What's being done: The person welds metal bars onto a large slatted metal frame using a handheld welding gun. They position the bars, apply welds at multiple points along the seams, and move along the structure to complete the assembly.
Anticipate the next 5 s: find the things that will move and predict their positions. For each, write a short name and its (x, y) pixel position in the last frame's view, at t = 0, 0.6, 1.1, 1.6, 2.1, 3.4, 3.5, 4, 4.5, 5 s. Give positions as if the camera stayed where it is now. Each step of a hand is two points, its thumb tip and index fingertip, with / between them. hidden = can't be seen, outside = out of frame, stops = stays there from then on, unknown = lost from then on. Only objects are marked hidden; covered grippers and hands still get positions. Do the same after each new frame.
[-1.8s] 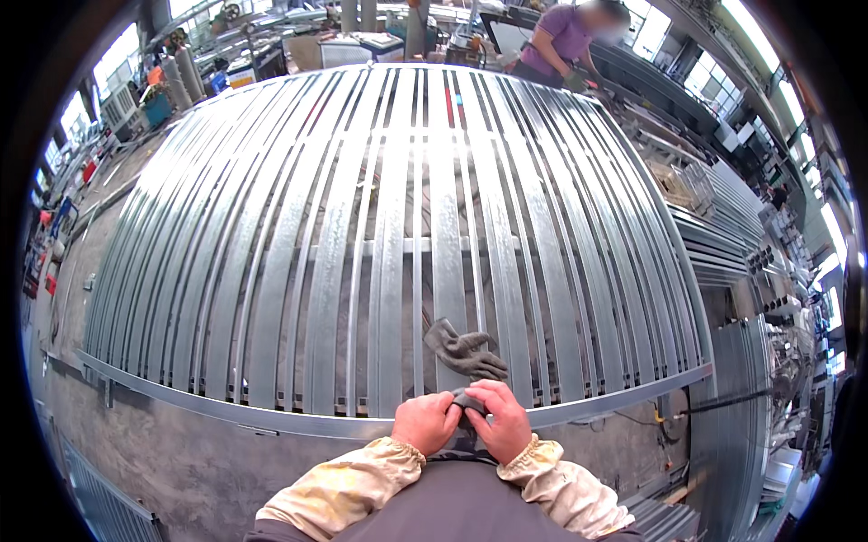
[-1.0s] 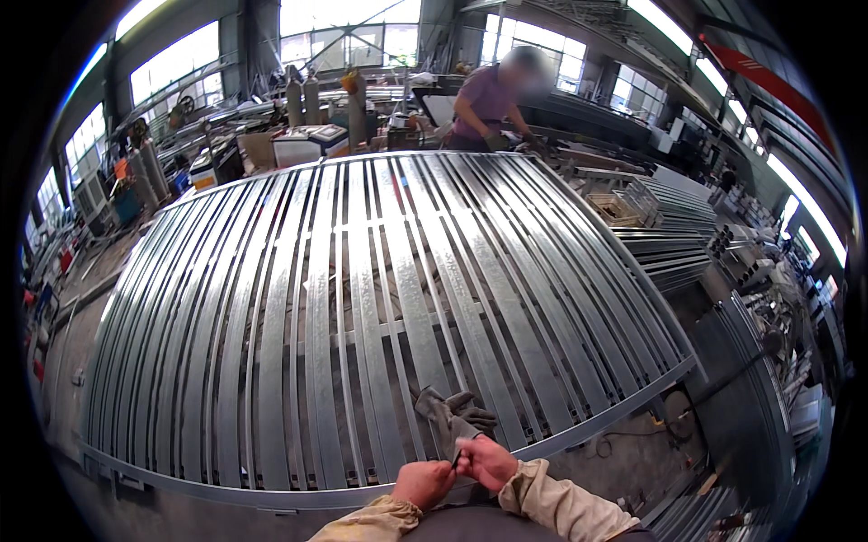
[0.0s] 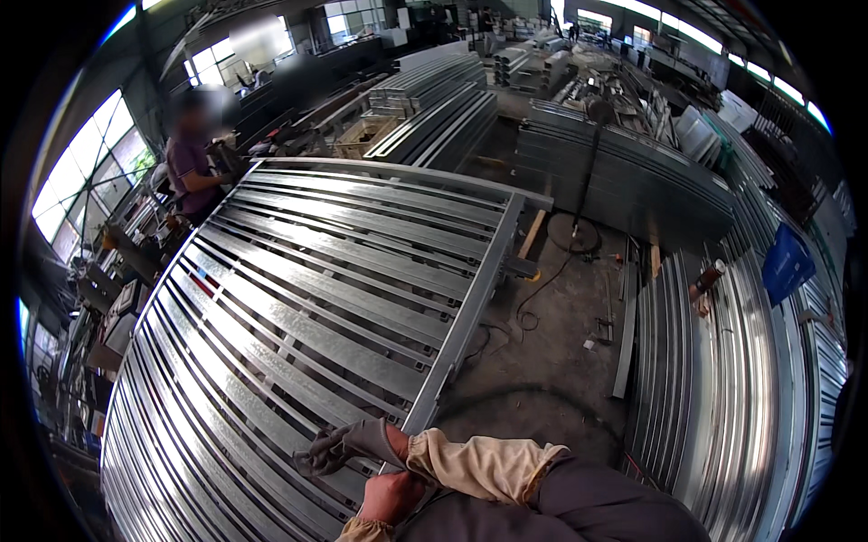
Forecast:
grey work glove: (358, 442) (421, 400) (432, 380) hidden hidden hidden hidden hidden hidden hidden
grey work glove: (312, 458) (312, 458) (312, 458) (330, 455) (318, 449) (552, 364) (549, 356) (543, 327) (501, 304) (478, 341)
left hand: (421, 483)/(407, 487) (482, 452)/(473, 446) (484, 432)/(471, 436) (313, 470)/(303, 468) (301, 455)/(296, 460) (566, 399)/(585, 375) (560, 388)/(575, 363) (542, 372)/(542, 355) (504, 328)/(495, 315) (467, 333)/(459, 339)
right hand: (330, 452)/(310, 448) (394, 371)/(381, 395) (423, 344)/(407, 360) (469, 355)/(452, 372) (398, 415)/(390, 427) (533, 404)/(525, 408) (544, 385)/(534, 389) (554, 357)/(552, 353) (525, 346)/(524, 349) (526, 385)/(516, 390)

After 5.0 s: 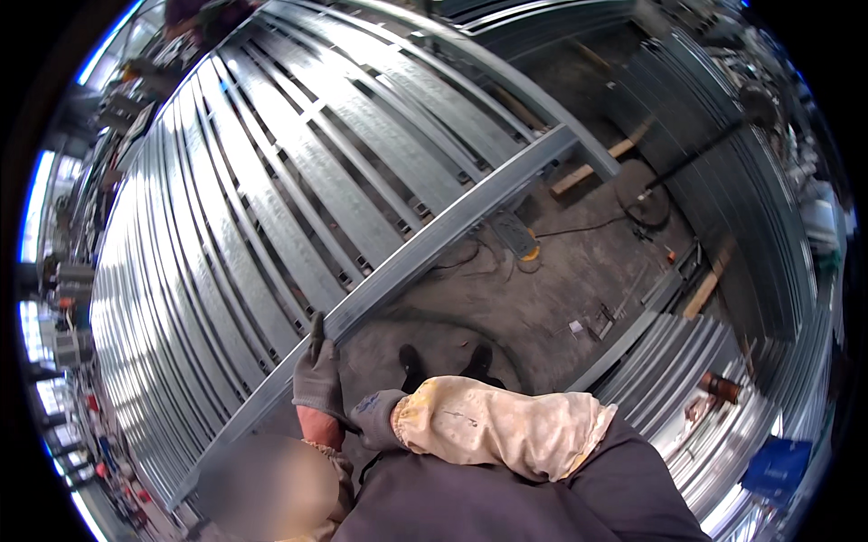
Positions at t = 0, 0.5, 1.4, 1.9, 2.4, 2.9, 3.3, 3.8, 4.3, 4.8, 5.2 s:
silver handheld welding gun with hose: hidden hidden outside outside outside outside outside (330, 530) (291, 395) (498, 293) (673, 160)
grey work glove: (319, 375) (284, 397) hidden hidden hidden hidden hidden hidden hidden hidden hidden
left hand: (331, 341)/(332, 333) (332, 346)/(324, 316) (196, 518)/(191, 491) outside outside outside outside (372, 517)/(361, 518) (351, 403)/(330, 388) (483, 356)/(464, 295) (555, 326)/(534, 286)
right hand: (367, 435)/(366, 424) (354, 455)/(356, 438) (263, 488)/(272, 495) outside (357, 402)/(363, 390) (369, 451)/(373, 438) (388, 454)/(390, 440) (408, 425)/(403, 407) (354, 442)/(332, 374) (471, 313)/(480, 300) (675, 173)/(647, 164)

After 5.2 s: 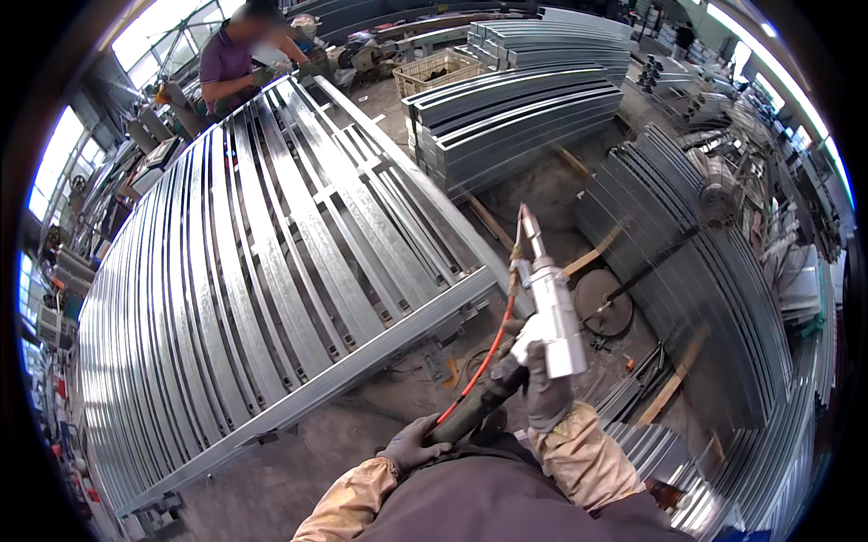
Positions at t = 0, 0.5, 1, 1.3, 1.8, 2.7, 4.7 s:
silver handheld welding gun with hose: (551, 320) (705, 194) (655, 141) (642, 87) (607, 52) (510, 269) hidden
left hand: (447, 448)/(439, 412) (506, 405)/(499, 377) (504, 368)/(504, 355) (525, 360)/(521, 350) (512, 367)/(504, 365) (478, 292)/(488, 273) (532, 276)/(525, 265)
right hand: (534, 342)/(519, 327) (714, 195)/(666, 179) (662, 110)/(624, 120) (645, 81)/(607, 87) (586, 90)/(576, 88) (503, 283)/(497, 259) outside

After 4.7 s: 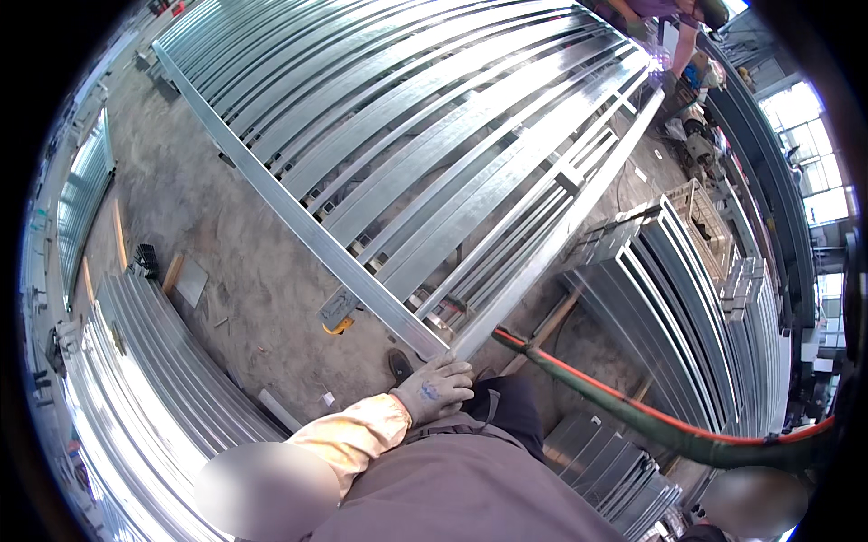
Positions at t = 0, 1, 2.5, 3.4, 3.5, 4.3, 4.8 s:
silver handheld welding gun with hose: hidden (511, 300) (498, 311) (500, 310) (501, 310) (504, 317) (511, 319)
left hand: (457, 405)/(468, 394) (399, 309)/(361, 281) (490, 361)/(473, 340) (492, 363)/(475, 338) (492, 362)/(475, 338) (496, 364)/(480, 344) (499, 366)/(484, 346)

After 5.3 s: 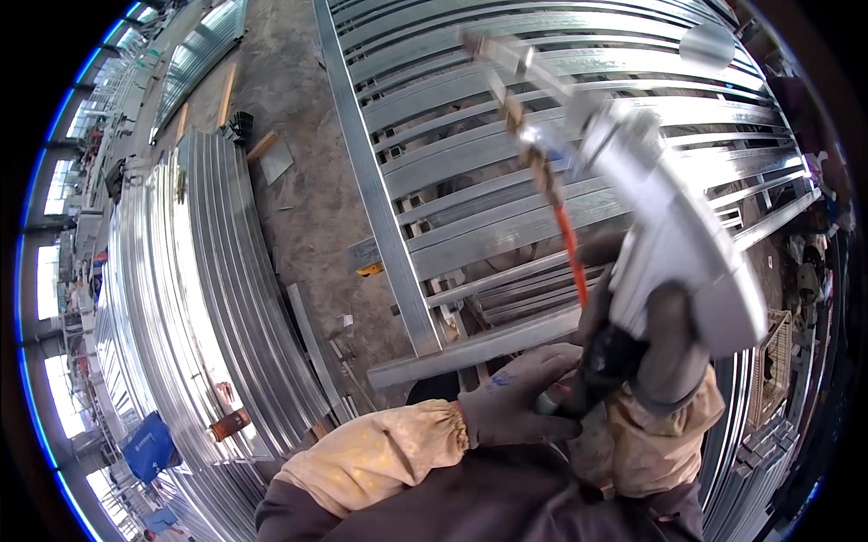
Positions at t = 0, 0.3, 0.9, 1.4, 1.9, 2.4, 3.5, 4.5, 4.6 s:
silver handheld welding gun with hose: (658, 210) (738, 241) (519, 412) (518, 387) (516, 380) (517, 379) (516, 386) (610, 190) (627, 176)
left hand: (567, 430)/(585, 359) (523, 444)/(537, 389) outside/(375, 480) outside/(420, 482) outside/(446, 470) outside/(446, 477) outside/(444, 488) (518, 429)/(501, 359) (532, 433)/(517, 359)
right hand: (664, 276)/(625, 216) (751, 254)/(676, 210) (505, 405)/(479, 392) (502, 380)/(466, 378) (500, 373)/(462, 374) (499, 373)/(463, 377) (497, 376)/(460, 380) (612, 206)/(562, 208) (616, 203)/(567, 208)

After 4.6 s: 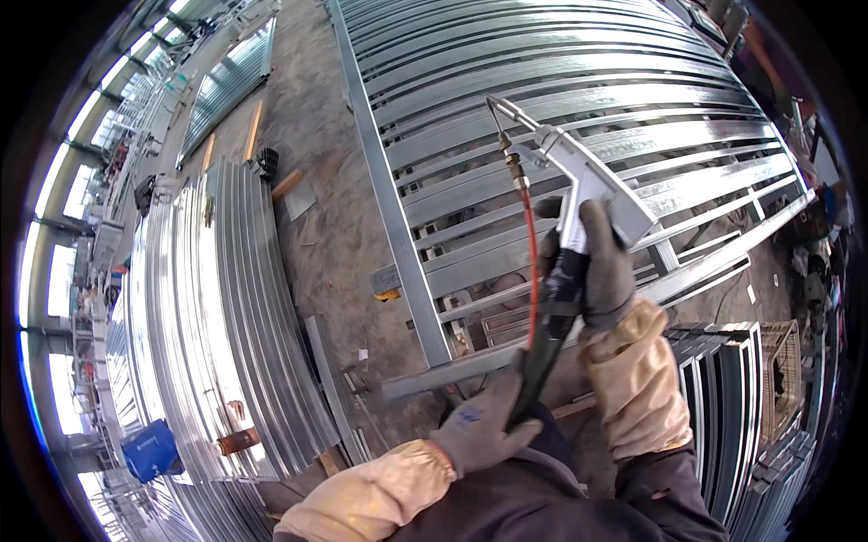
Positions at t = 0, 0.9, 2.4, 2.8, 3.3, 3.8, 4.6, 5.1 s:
silver handheld welding gun with hose: (590, 186) (492, 277) (490, 283) (490, 285) (491, 290) (493, 293) (494, 301) (496, 304)
left hand: (529, 426)/(513, 355) (553, 419)/(542, 435) (541, 426)/(532, 439) (541, 428)/(533, 442) (543, 433)/(539, 442) (543, 439)/(545, 442) (547, 444)/(548, 447) (547, 448)/(547, 451)
right hand: (580, 205)/(544, 217) (490, 290)/(485, 286) (481, 295)/(476, 295) (482, 297)/(477, 300) (482, 303)/(474, 307) (482, 308)/(473, 305) (486, 316)/(478, 308) (487, 322)/(480, 311)

